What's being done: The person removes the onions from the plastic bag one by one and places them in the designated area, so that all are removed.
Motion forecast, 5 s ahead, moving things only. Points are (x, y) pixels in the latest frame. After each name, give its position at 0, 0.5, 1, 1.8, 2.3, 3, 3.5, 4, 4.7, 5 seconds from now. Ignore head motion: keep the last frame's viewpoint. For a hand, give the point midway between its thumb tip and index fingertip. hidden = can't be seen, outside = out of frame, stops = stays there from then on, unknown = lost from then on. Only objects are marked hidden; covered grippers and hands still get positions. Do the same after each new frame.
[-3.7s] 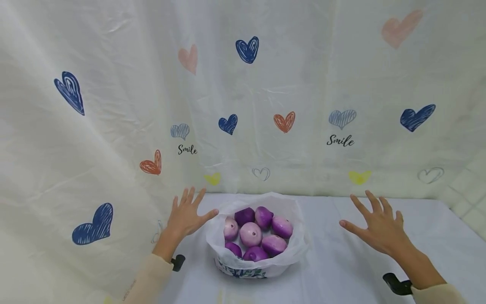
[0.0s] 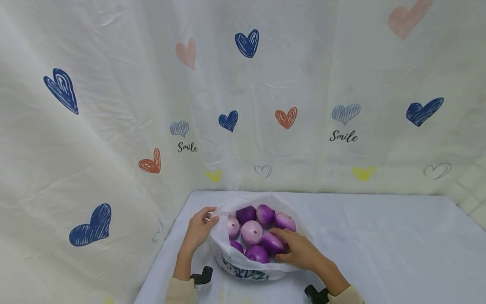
purple onion: (273, 242) (274, 240) (276, 234) (285, 221) (296, 210) (309, 204) (319, 203) (324, 205) (328, 213) (329, 214)
right hand: (279, 245) (279, 241) (281, 236) (291, 220) (303, 211) (316, 204) (327, 203) (331, 205) (336, 211) (337, 214)

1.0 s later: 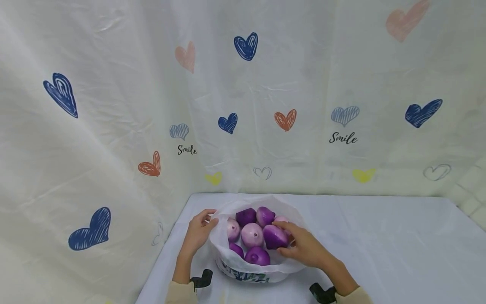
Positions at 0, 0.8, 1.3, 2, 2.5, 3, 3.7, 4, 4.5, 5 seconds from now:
purple onion: (276, 236) (285, 223) (295, 212) (308, 206) (319, 205) (324, 207) (328, 215) (329, 216) (332, 218) (336, 217)
right hand: (281, 238) (291, 223) (303, 213) (316, 206) (327, 205) (331, 207) (336, 213) (337, 216) (341, 216) (348, 215)

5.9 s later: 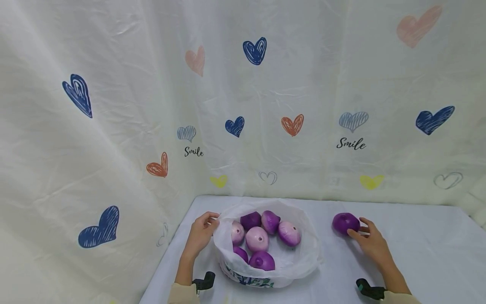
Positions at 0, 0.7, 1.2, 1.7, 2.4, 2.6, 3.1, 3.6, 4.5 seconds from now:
pale pink and purple onion: (289, 233) (289, 233) (289, 233) (289, 233) (288, 231) (287, 232) (284, 238) (284, 239) (293, 222)
left hand: (226, 220) (225, 222) (226, 229) stops
right hand: (363, 223) (359, 214) (325, 212) (297, 226) (290, 229) (290, 230) (287, 237) (286, 238) (296, 222)

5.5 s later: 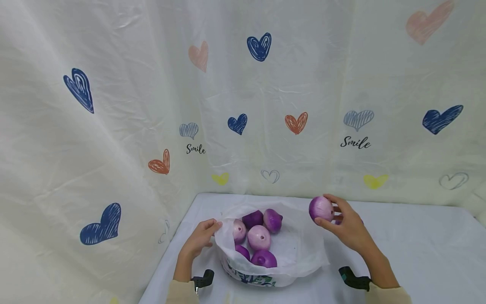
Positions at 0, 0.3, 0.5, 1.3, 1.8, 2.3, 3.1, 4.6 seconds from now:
pale pink and purple onion: (321, 210) (327, 209) (332, 208) (351, 207) (366, 211) (376, 216) (374, 224) (368, 224)
right hand: (327, 208) (334, 206) (339, 206) (358, 205) (373, 207) (385, 212) (384, 219) (377, 220)

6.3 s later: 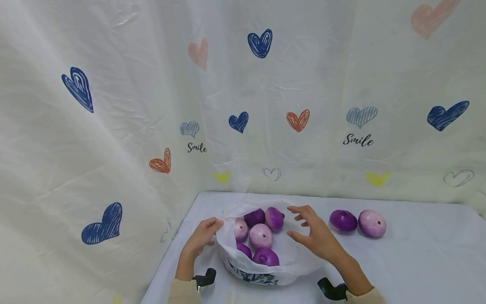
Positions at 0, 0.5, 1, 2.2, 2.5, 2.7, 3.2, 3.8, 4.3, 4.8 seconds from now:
purple onion: (266, 258) (266, 258) (266, 258) (266, 261) (267, 261) (267, 260) (269, 256) (274, 244) (284, 233) (302, 220)
right hand: (294, 222) (272, 246) (269, 259) (271, 262) (271, 262) (271, 261) (274, 256) (281, 244) (290, 233) (309, 221)

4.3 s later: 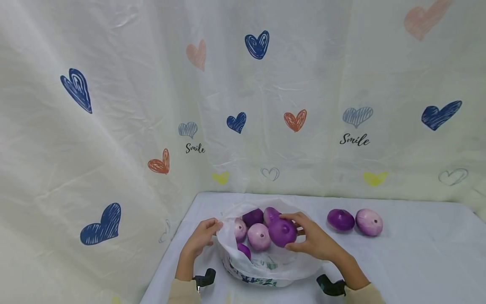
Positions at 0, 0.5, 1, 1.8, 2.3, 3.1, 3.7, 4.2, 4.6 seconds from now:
purple onion: (283, 232) (300, 219) (314, 213) (341, 205) (361, 203) (384, 205) (397, 213) (399, 220) (398, 223)
right hand: (289, 232) (306, 220) (322, 213) (350, 205) (369, 205) (393, 205) (408, 210) (411, 217) (409, 220)

